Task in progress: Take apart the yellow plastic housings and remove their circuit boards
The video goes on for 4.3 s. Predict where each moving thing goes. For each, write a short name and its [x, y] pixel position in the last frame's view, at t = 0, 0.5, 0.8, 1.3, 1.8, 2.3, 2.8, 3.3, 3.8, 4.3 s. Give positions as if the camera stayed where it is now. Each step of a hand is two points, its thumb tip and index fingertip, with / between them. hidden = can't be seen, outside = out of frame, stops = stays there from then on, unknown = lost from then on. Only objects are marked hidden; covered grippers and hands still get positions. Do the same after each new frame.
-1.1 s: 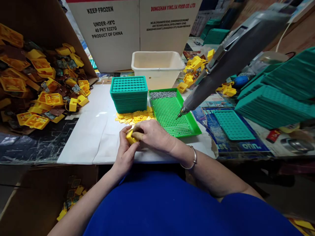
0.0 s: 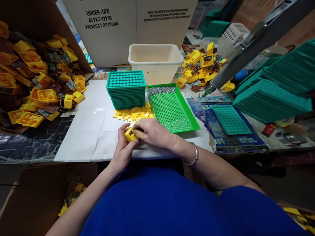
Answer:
yellow plastic housing: [130, 135] [130, 135] [130, 136] [129, 143] [114, 143] [120, 141] [131, 140] [138, 142] [143, 142] [151, 139]
gray electric screwdriver: [249, 49] [249, 49] [249, 49] [249, 49] [249, 49] [249, 49] [249, 49] [249, 49] [249, 49] [242, 45]
small yellow battery cover: hidden hidden hidden hidden [124, 117] [126, 133] [139, 137] [141, 139] [143, 139] [152, 136]
left hand: [138, 139]/[130, 125] [137, 140]/[132, 129] [139, 141]/[134, 129] [129, 141]/[129, 138] [116, 139]/[117, 136] [121, 137]/[123, 133] [133, 136]/[135, 134] [142, 146]/[143, 138] [147, 143]/[146, 138] [160, 135]/[156, 136]
right hand: [134, 131]/[133, 134] [134, 133]/[131, 134] [134, 135]/[131, 132] [125, 136]/[129, 132] [126, 119]/[127, 120] [127, 132]/[127, 131] [143, 137]/[140, 136] [140, 141]/[140, 133] [185, 117]/[199, 96] [201, 73]/[197, 78]

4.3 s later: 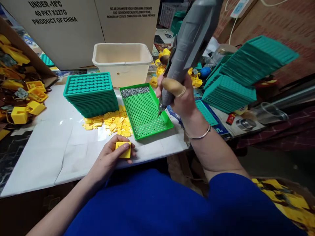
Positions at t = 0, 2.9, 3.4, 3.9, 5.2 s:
yellow plastic housing: [19, 115] [24, 133] [55, 172] [61, 167] [74, 171]
gray electric screwdriver: [187, 49] hidden [168, 61] stops
small circuit board: hidden hidden [60, 153] [69, 146] [84, 148]
small round wired speaker: hidden hidden [51, 150] [66, 144] [110, 152]
left hand: [131, 144]/[129, 145] [33, 135]/[28, 133] [56, 186]/[53, 176] [72, 167]/[61, 162] [79, 177]/[80, 158]

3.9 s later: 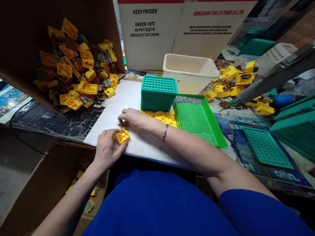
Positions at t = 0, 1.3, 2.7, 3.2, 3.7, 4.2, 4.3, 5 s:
yellow plastic housing: [122, 136] [136, 142] [146, 140] [143, 140] [142, 141] [143, 141] [144, 140] [144, 138]
small circuit board: [122, 123] [139, 129] [139, 129] [139, 129] [139, 129] [139, 129] [139, 129] [148, 128]
small round wired speaker: [124, 121] [154, 141] [151, 138] [152, 140] [151, 140] [149, 139] [151, 139] [147, 138]
left hand: [126, 139]/[121, 132] [132, 148]/[135, 135] [139, 145]/[137, 135] [141, 148]/[140, 136] [141, 148]/[140, 136] [144, 147]/[141, 137] [145, 147]/[141, 136] [144, 145]/[144, 134]
right hand: [119, 124]/[121, 122] [154, 142]/[158, 144] [259, 136]/[258, 125] [150, 143]/[155, 141] [155, 143]/[150, 142] [151, 137]/[149, 138] [151, 137]/[149, 137] [148, 139]/[145, 137]

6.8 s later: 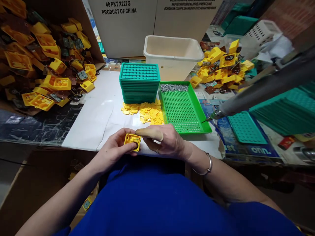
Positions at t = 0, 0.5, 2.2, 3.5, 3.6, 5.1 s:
yellow plastic housing: [132, 142] [137, 135] [147, 135] [162, 136] stops
gray electric screwdriver: [271, 82] [271, 82] outside [246, 71] [246, 71] hidden
small circuit board: hidden hidden [148, 135] [165, 135] stops
left hand: [139, 144]/[139, 135] [142, 141]/[142, 126] [149, 134]/[149, 128] [165, 134]/[164, 129] [166, 134]/[164, 129] [165, 135]/[167, 129]
right hand: [144, 140]/[136, 136] [143, 146]/[140, 136] [274, 99]/[250, 97] [215, 86]/[212, 91] [215, 87]/[212, 92] unknown

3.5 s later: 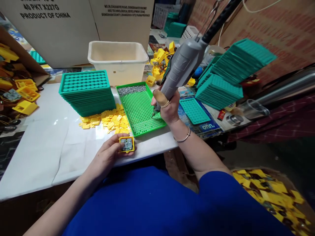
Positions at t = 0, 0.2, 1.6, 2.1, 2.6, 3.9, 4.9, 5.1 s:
yellow plastic housing: [127, 144] [127, 144] [127, 145] [126, 145] [82, 152] [88, 151] [88, 148] [94, 153]
gray electric screwdriver: [178, 71] [179, 71] hidden [157, 74] [192, 47] stops
left hand: [128, 143]/[129, 136] [128, 142]/[129, 136] [128, 143]/[131, 136] [128, 142]/[130, 137] [87, 150]/[93, 143] [90, 149]/[94, 141] [88, 146]/[93, 141] [94, 145]/[99, 140]

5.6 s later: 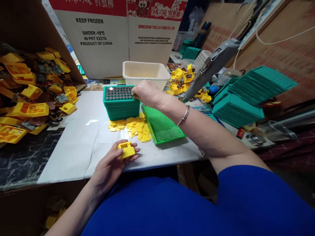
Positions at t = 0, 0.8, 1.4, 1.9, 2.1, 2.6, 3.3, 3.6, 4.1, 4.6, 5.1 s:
yellow plastic housing: [127, 150] [127, 147] [125, 152] [123, 149] [124, 148] [120, 145] [118, 154] [110, 159] [121, 152] [133, 149] [137, 153]
small yellow battery cover: hidden hidden hidden hidden hidden hidden hidden [118, 126] [128, 146] [142, 144] [141, 148]
left hand: [125, 148]/[128, 142] [135, 153]/[126, 139] [126, 146]/[125, 144] [127, 149]/[122, 142] [128, 150]/[123, 141] [125, 150]/[119, 141] [118, 152]/[118, 146] [112, 154]/[114, 151] [124, 148]/[123, 143] [135, 145]/[135, 141] [140, 148]/[140, 146]
right hand: [136, 95]/[136, 98] [128, 143]/[128, 143] [130, 97]/[129, 98] [136, 100]/[133, 99] [134, 97]/[132, 98] [119, 116]/[121, 117] [116, 143]/[124, 143] [122, 127]/[121, 129] [132, 147]/[130, 146] [144, 143]/[144, 144] [147, 154]/[142, 152]

